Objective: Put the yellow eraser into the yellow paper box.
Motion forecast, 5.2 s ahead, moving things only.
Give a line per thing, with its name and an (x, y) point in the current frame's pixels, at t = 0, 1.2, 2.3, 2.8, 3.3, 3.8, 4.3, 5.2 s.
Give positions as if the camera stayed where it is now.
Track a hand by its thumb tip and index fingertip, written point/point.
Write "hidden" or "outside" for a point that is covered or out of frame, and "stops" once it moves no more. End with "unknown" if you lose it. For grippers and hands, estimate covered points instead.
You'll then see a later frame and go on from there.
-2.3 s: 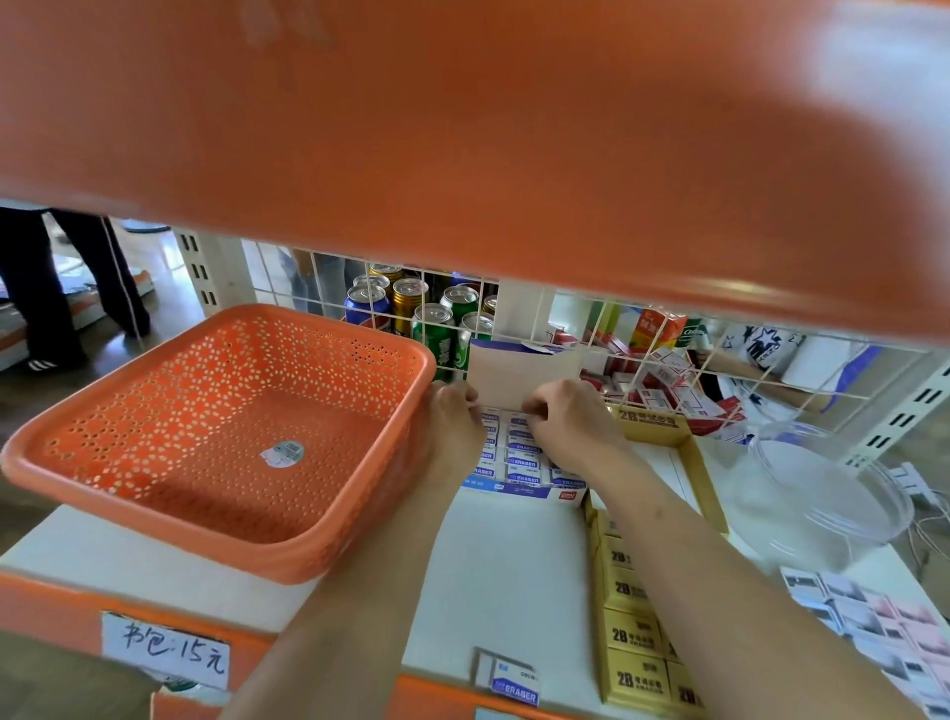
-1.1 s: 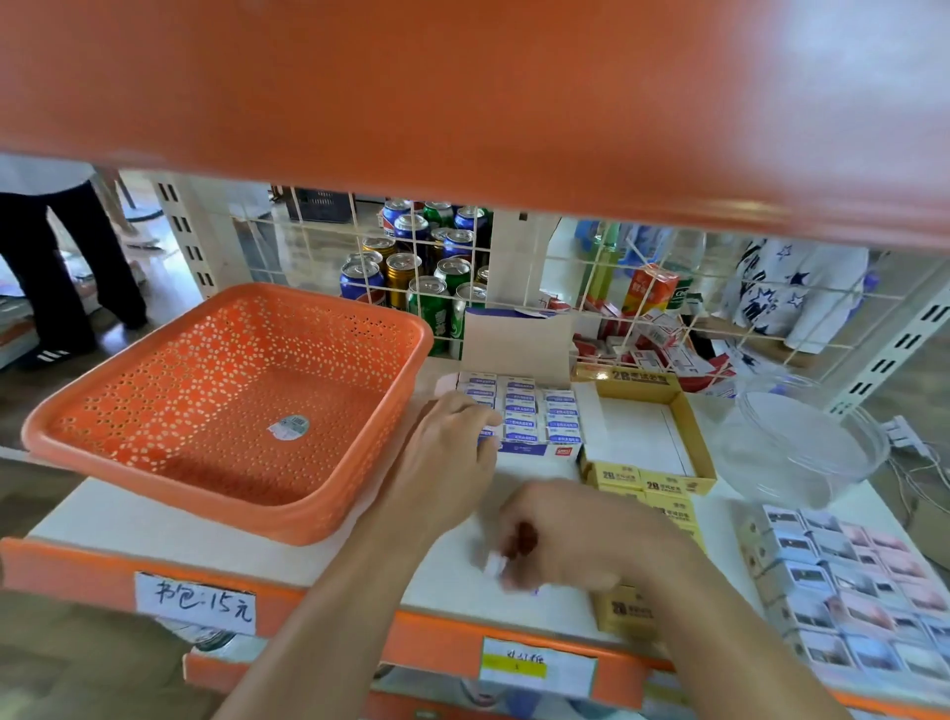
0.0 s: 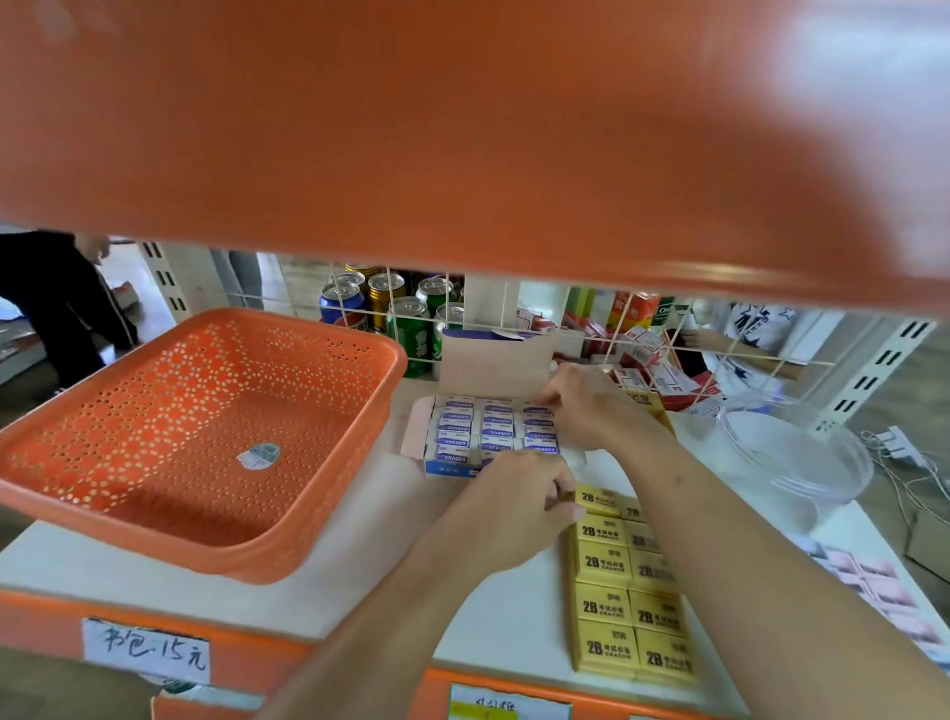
yellow 2B eraser: (597, 499) (598, 497) (578, 428) (576, 423) (583, 424) (584, 425) (586, 425) (600, 426)
yellow 2B eraser: (634, 509) (645, 508) (628, 434) (620, 427) stops
left hand: (588, 499)/(579, 487) (611, 502)/(595, 492) (586, 414)/(576, 409) (575, 427)/(563, 404) (570, 415)/(571, 398) (555, 408)/(564, 398) (562, 398)/(564, 397) (616, 538)/(608, 517)
right hand: (566, 412)/(531, 413) (637, 512)/(622, 501) (623, 426)/(609, 420) (632, 434)/(611, 428) (626, 429)/(625, 415) (629, 430)/(624, 427) (650, 428)/(629, 421) (637, 557)/(642, 527)

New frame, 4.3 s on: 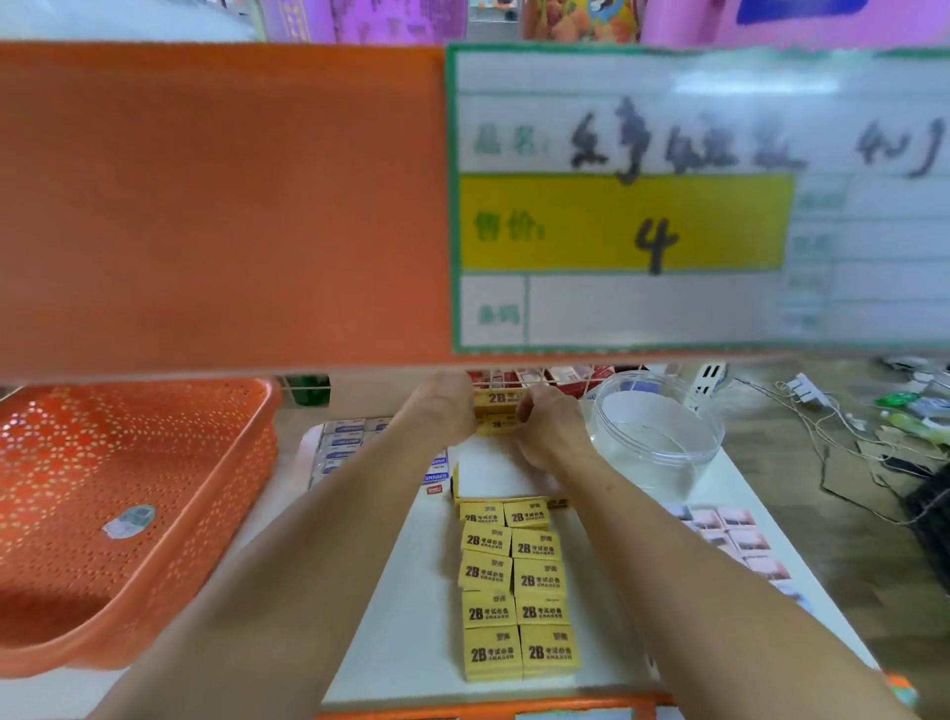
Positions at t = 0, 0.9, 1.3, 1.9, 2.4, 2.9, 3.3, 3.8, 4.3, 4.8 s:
yellow 2B eraser: (485, 539) (485, 533) (489, 473) (488, 445) (488, 443) (488, 440) (486, 441) hidden hidden hidden
yellow 2B eraser: (536, 543) (525, 533) (534, 502) (525, 432) (528, 432) (525, 432) (529, 421) stops
left hand: (455, 403)/(459, 401) (498, 537)/(490, 517) (500, 474)/(488, 460) (491, 441)/(476, 428) (456, 435)/(469, 425) (458, 434)/(469, 425) (458, 429)/(470, 419) (471, 431)/(482, 418) (478, 430)/(487, 418) (476, 436)/(485, 428)
right hand: (537, 420)/(519, 416) (517, 552)/(518, 522) (528, 507)/(538, 483) (534, 429)/(531, 419) (540, 428)/(538, 417) (568, 427)/(550, 416) (568, 416)/(552, 395) (564, 413)/(544, 397) (561, 415)/(539, 404) (566, 429)/(552, 425)

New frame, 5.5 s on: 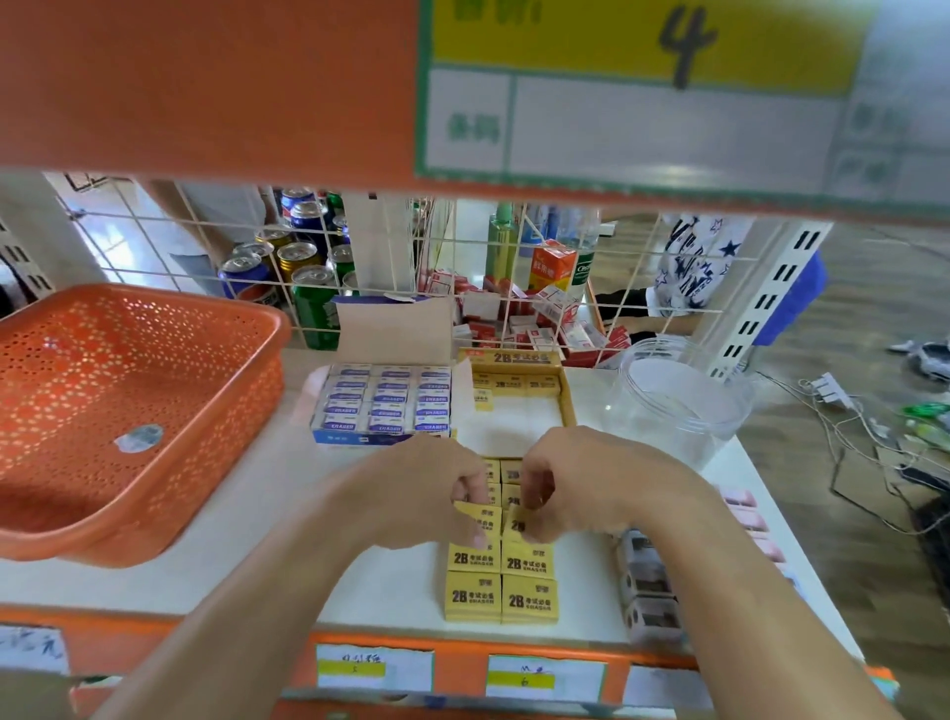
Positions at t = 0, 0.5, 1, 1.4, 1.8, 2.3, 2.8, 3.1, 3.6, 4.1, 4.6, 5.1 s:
yellow 2B eraser: (477, 520) (491, 415) (494, 419) (486, 413) (482, 413) (481, 414) stops
yellow 2B eraser: (521, 524) (537, 436) (518, 402) (514, 399) (510, 396) stops
yellow 2B eraser: (477, 470) (477, 470) (477, 470) (477, 470) (477, 470) (477, 470) (484, 470) (485, 471) (482, 461) (490, 422) (481, 429) (477, 426)
yellow 2B eraser: (522, 472) (522, 472) (522, 472) (522, 472) (522, 472) (522, 472) (516, 470) (515, 470) (517, 465) (514, 418) (508, 415) (508, 412)
left hand: (489, 541)/(480, 512) (507, 416)/(495, 400) (476, 419)/(479, 406) (473, 416)/(471, 392) (462, 405)/(474, 391) (465, 402)/(475, 390) (496, 459)/(485, 457) (497, 459)/(481, 449) (491, 456)/(480, 444) (481, 413)/(477, 408) (482, 430)/(470, 416) (489, 436)/(490, 444)
right hand: (520, 537)/(532, 515) (527, 434)/(541, 423) (524, 401)/(520, 394) (511, 398)/(511, 394) (509, 403)/(511, 391) (530, 393)/(521, 391) (514, 467)/(509, 444) (515, 456)/(506, 439) (521, 456)/(516, 444) (532, 409)/(520, 414) (531, 406)/(517, 399) (515, 450)/(522, 451)

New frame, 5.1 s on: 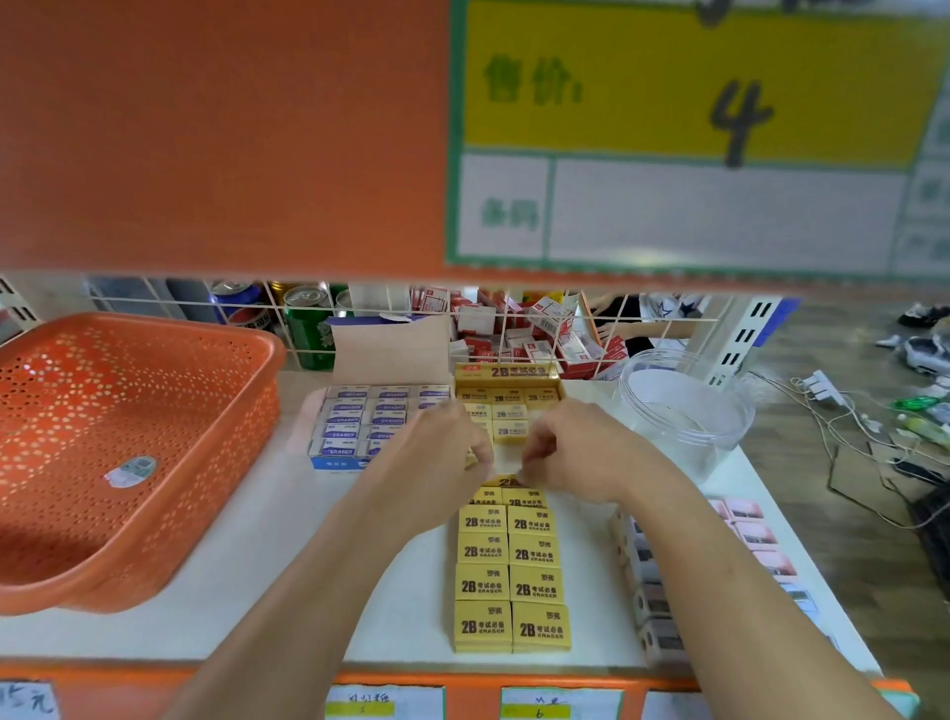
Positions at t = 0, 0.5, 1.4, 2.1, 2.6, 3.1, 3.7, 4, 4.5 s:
yellow 2B eraser: (482, 520) (486, 520) (492, 463) (491, 461) (490, 461) (484, 466) (478, 464) (486, 456) (483, 465)
yellow 2B eraser: (531, 523) (527, 522) (517, 456) (513, 453) (514, 445) hidden hidden hidden hidden
left hand: (493, 457)/(494, 464) (507, 522)/(485, 505) (492, 450)/(500, 444) (488, 451)/(500, 440) (490, 448)/(492, 448) (483, 444)/(496, 440) (479, 441)/(480, 429) (475, 435)/(479, 426) (468, 438)/(490, 419)
right hand: (519, 470)/(527, 471) (516, 527)/(518, 516) (525, 441)/(512, 437) (517, 451)/(512, 433) (508, 454)/(496, 441) (500, 456)/(490, 459) (484, 466)/(493, 468) (497, 450)/(506, 453) (491, 455)/(485, 460)

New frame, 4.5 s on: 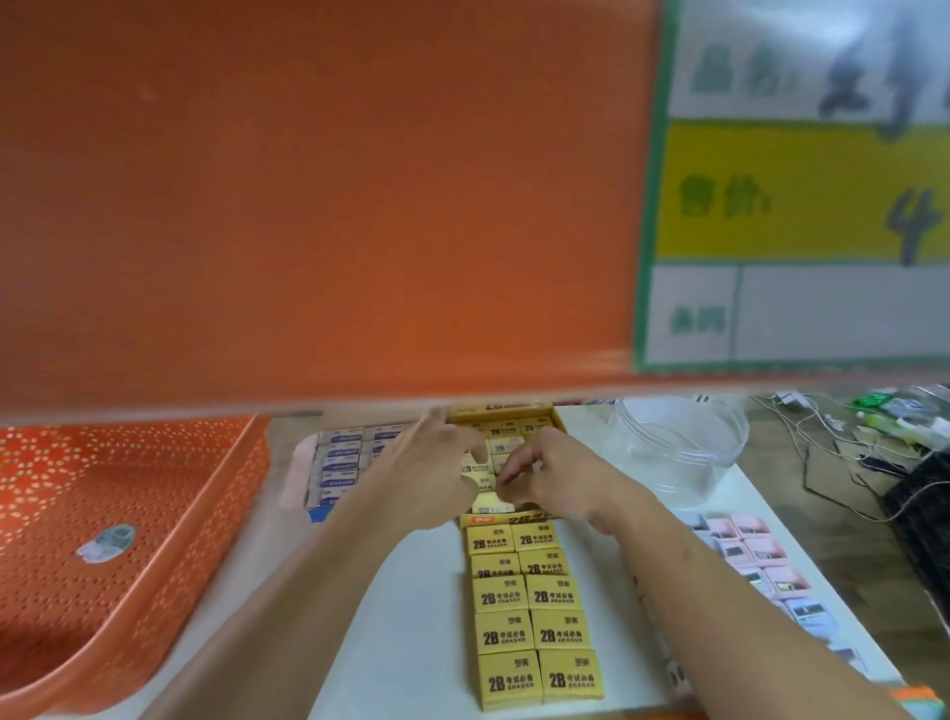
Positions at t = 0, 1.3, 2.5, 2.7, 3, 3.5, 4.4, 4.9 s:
yellow 2B eraser: (499, 592) (499, 592) (499, 592) (499, 592) (504, 592) (498, 531) (486, 485) (483, 478)
yellow 2B eraser: (554, 591) (554, 591) (554, 591) (554, 591) (546, 588) (540, 512) (518, 499) (518, 502)
left hand: (472, 475)/(492, 453) (465, 491)/(466, 476) (485, 501)/(465, 471) (491, 496)/(482, 463) (533, 606)/(520, 581) (511, 539)/(501, 524) (497, 467)/(485, 452) (495, 466)/(483, 457)
right hand: (495, 492)/(491, 497) (503, 505)/(498, 521) (515, 491)/(522, 466) (522, 480)/(528, 464) (541, 603)/(545, 580) (539, 515)/(535, 503) (530, 478)/(510, 481) (530, 484)/(513, 492)

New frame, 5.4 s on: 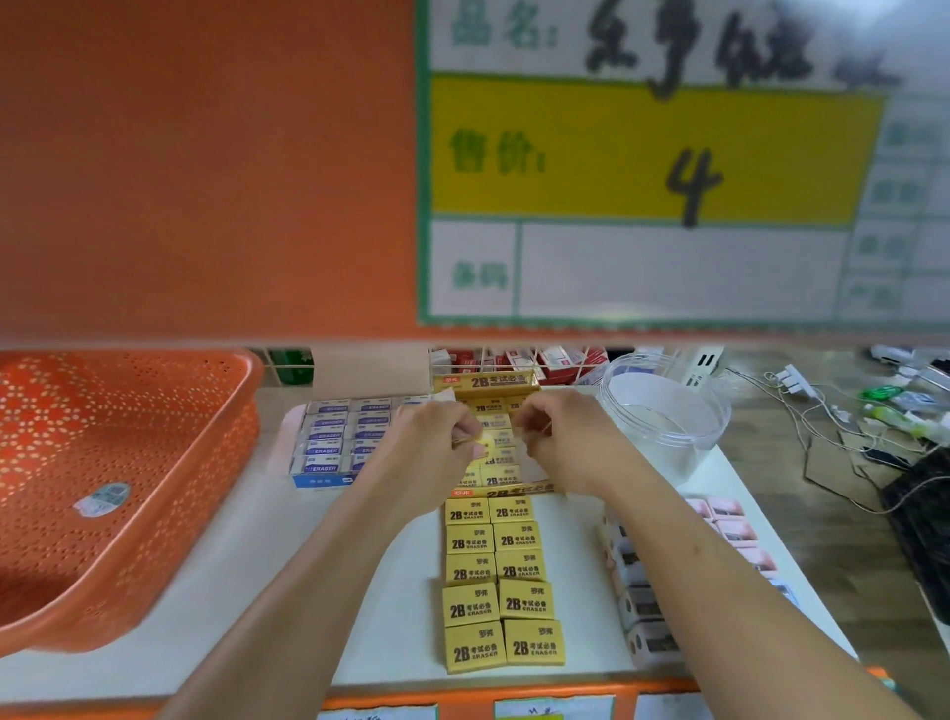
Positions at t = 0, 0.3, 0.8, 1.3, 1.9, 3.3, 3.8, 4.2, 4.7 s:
yellow 2B eraser: (478, 445) (523, 436) (537, 468) (536, 474) (537, 479) stops
yellow 2B eraser: (471, 603) (471, 603) (471, 603) (472, 604) (474, 605) (536, 455) (535, 458) (533, 459) hidden
yellow 2B eraser: (525, 598) (525, 598) (525, 598) (525, 598) (525, 598) (525, 598) (529, 599) (525, 593) (526, 455)
left hand: (485, 441)/(483, 432) (516, 429)/(524, 423) (493, 511)/(483, 518) (492, 607)/(480, 574) (495, 603)/(480, 581) (477, 530)/(458, 516) (535, 615)/(519, 574) (523, 585)/(513, 563) (519, 459)/(509, 445)
right hand: (527, 430)/(508, 424) (520, 438)/(520, 426) (553, 443)/(538, 449) (552, 462)/(539, 466) (552, 471)/(538, 470) (549, 436)/(537, 434) (547, 460)/(548, 432) (550, 433)/(531, 429) (524, 455)/(529, 447)

